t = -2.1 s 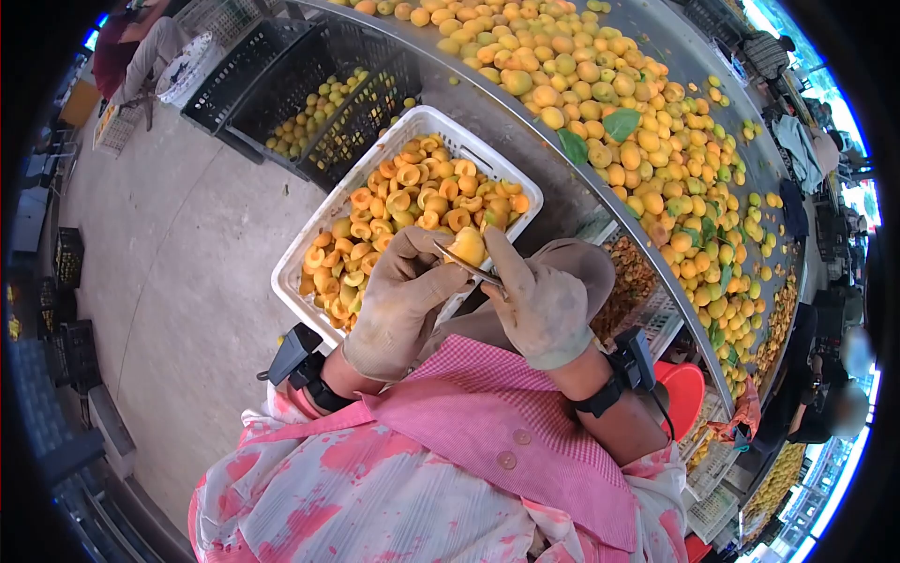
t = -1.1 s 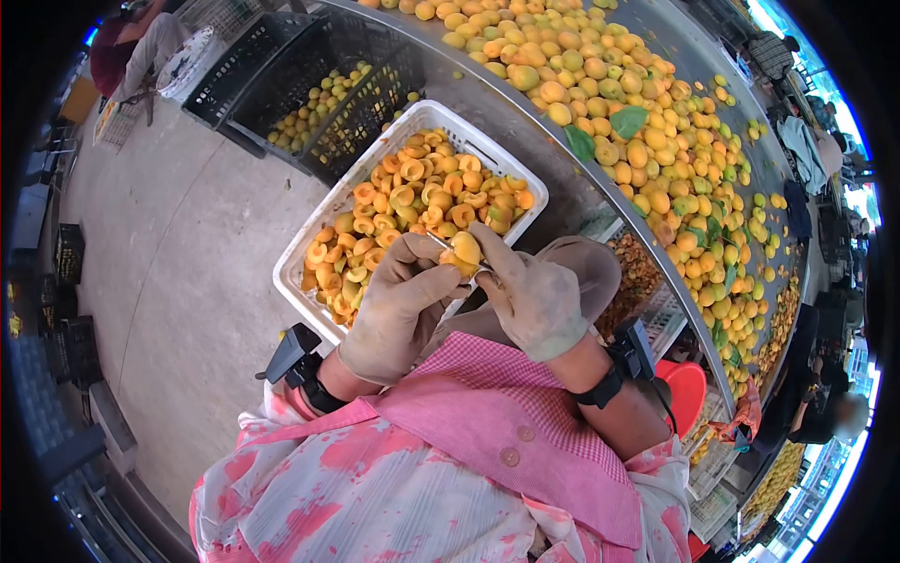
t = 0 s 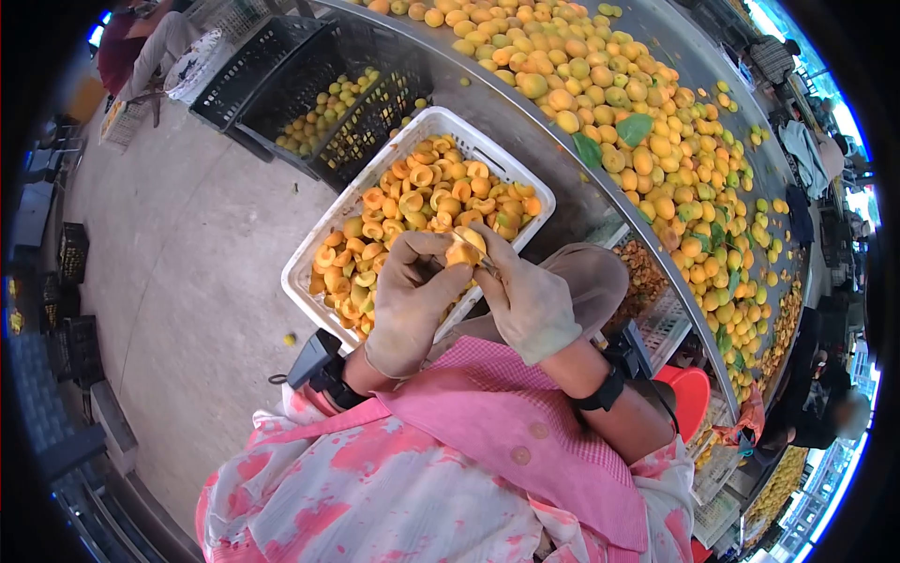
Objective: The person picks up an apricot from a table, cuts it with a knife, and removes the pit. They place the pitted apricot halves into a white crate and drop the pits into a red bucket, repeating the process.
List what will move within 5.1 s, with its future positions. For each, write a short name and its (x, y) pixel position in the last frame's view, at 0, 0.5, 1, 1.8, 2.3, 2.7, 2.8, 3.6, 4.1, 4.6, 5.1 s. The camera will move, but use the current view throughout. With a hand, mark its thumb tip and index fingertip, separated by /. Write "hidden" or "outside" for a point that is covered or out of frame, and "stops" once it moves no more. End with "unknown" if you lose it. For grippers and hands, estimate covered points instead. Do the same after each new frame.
curved knife with red handle: (485, 260) (487, 261) (521, 246) (711, 347) (727, 415) (735, 429) (730, 426) (721, 441) (720, 438) (720, 430) (712, 409)
orange apricot: (465, 248) (465, 247) (480, 252) (688, 343) hidden hidden hidden hidden hidden hidden hidden
yellow-orange apricot: hidden hidden hidden hidden hidden hidden hidden hidden hidden (746, 319) (700, 289)
left hand: (464, 270)/(445, 244) (467, 264)/(450, 244) (464, 265)/(463, 233) (684, 316)/(687, 301) (721, 332)/(723, 321) (738, 347)/(750, 339) (735, 349)/(748, 343) (763, 339)/(771, 334) (743, 328)/(746, 328) (756, 336)/(751, 323) (704, 300)/(726, 280)
right hand: (478, 276)/(482, 223) (476, 277)/(484, 227) (499, 259)/(497, 239) (706, 348)/(694, 329) (724, 411)/(716, 404) (734, 423)/(725, 420) (729, 421)/(720, 420) (721, 436)/(716, 435) (721, 436)/(719, 431) (719, 430)/(716, 426) (709, 409)/(703, 406)

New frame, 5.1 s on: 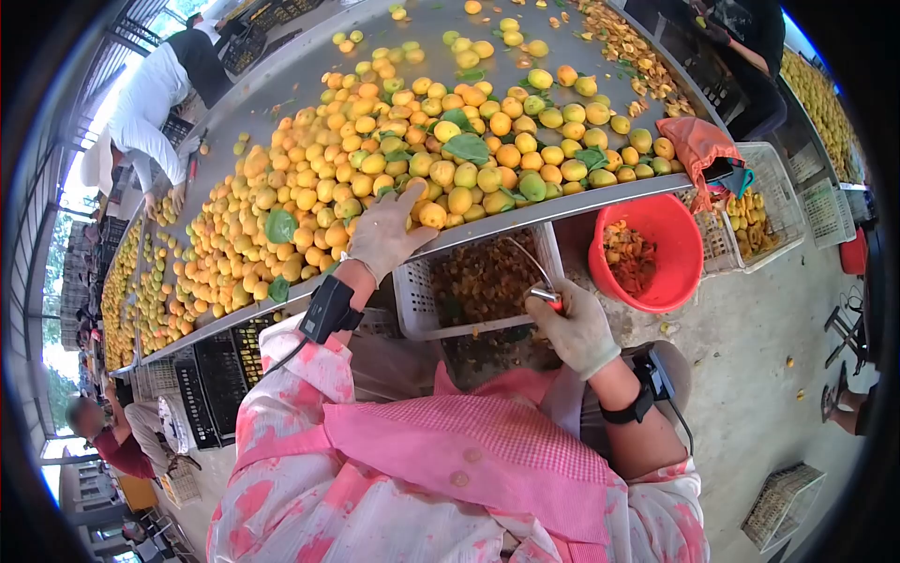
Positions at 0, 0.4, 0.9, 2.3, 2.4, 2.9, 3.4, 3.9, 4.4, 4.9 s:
curved knife with red handle: (548, 290) (526, 282) (487, 318) (460, 417) (466, 412) (497, 377) (488, 400) (481, 400) (480, 396) (481, 384)
yellow-green apricot: hidden (420, 245) (427, 312) (424, 414) (424, 413) (442, 370) (444, 370) (448, 388) (451, 377) (448, 369)
left hand: (423, 232)/(418, 185) (430, 259)/(431, 223) (417, 334)/(434, 274) (413, 439)/(447, 382) (419, 443)/(451, 385) (439, 403)/(472, 342) (432, 388)/(465, 348) (433, 404)/(479, 361) (463, 409)/(459, 348) (457, 400)/(466, 348)
right hand: (533, 303)/(535, 303) (512, 293)/(504, 278) (477, 327)/(473, 288) (435, 443)/(457, 349) (439, 432)/(459, 344) (508, 381)/(461, 363) (473, 416)/(494, 337) (457, 419)/(493, 340) (450, 414)/(485, 331) (448, 401)/(484, 320)

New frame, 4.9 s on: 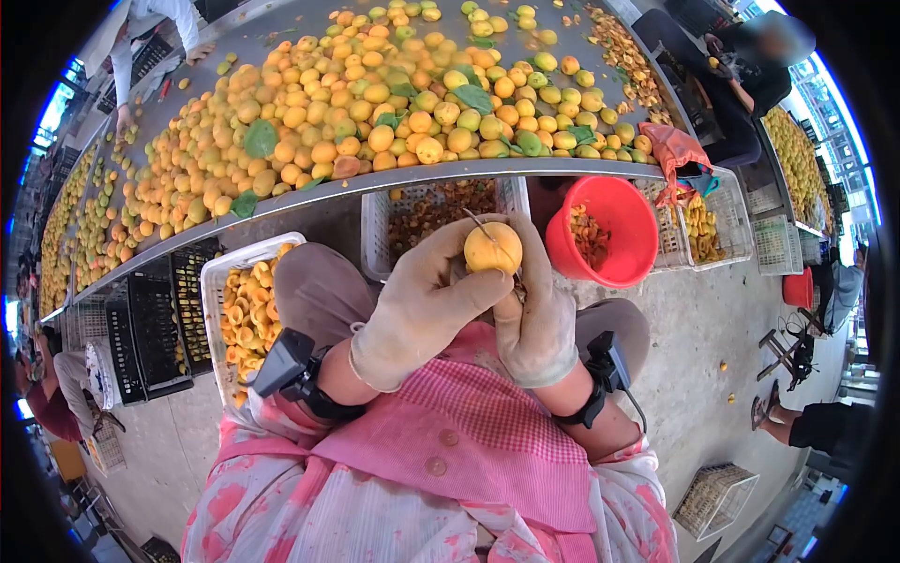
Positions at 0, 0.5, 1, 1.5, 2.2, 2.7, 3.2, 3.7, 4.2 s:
curved knife with red handle: (515, 276) (515, 276) (515, 289) (503, 277) (475, 284) (466, 305) (465, 319) (492, 310) (487, 312)
yellow-green apricot: (492, 251) (489, 246) (485, 252) (469, 253) (455, 270) (449, 295) (447, 306) (463, 285) (461, 283)
left hand: (507, 278)/(507, 235) (491, 276)/(500, 229) (496, 296)/(492, 231) (479, 288)/(464, 224) (480, 295)/(458, 262) (477, 320)/(452, 280) (470, 337)/(456, 290) (462, 316)/(461, 262) (462, 320)/(447, 254)
right hand: (481, 291)/(521, 216) (475, 288)/(517, 210) (479, 296)/(517, 213) (472, 298)/(497, 215) (454, 305)/(456, 230) (451, 341)/(437, 267) (455, 356)/(426, 276) (466, 328)/(461, 231) (464, 318)/(457, 226)

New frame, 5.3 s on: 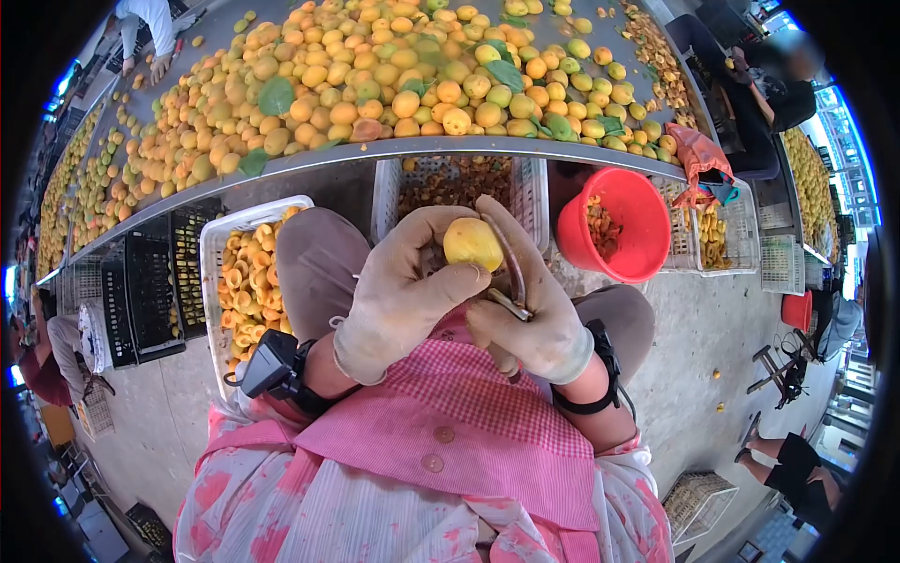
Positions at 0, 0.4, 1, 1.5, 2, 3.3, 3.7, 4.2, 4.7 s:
curved knife with red handle: (519, 296) (510, 299) (510, 301) (499, 297) (492, 294) (478, 278) (472, 281) (469, 289) (454, 277)
yellow-green apricot: (472, 245) (475, 255) (474, 257) (471, 250) (471, 255) (455, 255) (444, 250) (439, 245) (440, 263)
left hand: (480, 275)/(478, 223) (481, 293)/(466, 226) (481, 295)/(461, 228) (481, 286)/(464, 227) (484, 292)/(469, 249) (474, 295)/(445, 228) (457, 284)/(431, 221) (462, 272)/(444, 234) (464, 285)/(439, 255)
right hand: (476, 316)/(481, 214) (466, 318)/(475, 220) (469, 312)/(481, 215) (455, 301)/(473, 214) (456, 308)/(473, 210) (445, 307)/(446, 212) (433, 299)/(443, 210) (437, 293)/(456, 194) (424, 304)/(427, 232)

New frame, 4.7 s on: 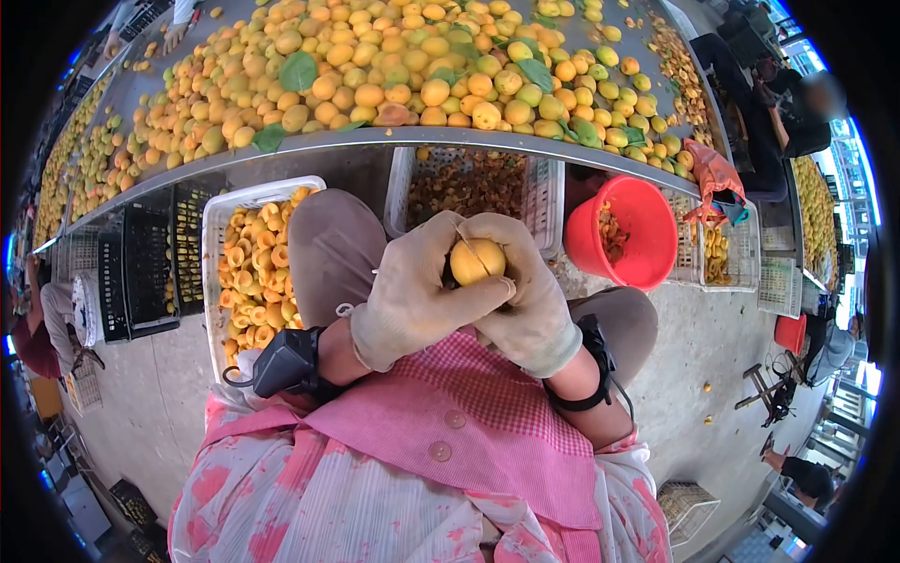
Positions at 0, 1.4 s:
curved knife with red handle: (491, 277) (470, 263)
yellow-green apricot: (477, 262) (455, 237)
left hand: (501, 287)/(475, 253) (399, 224)/(413, 210)
right hand: (456, 302)/(467, 228) (434, 275)/(451, 191)

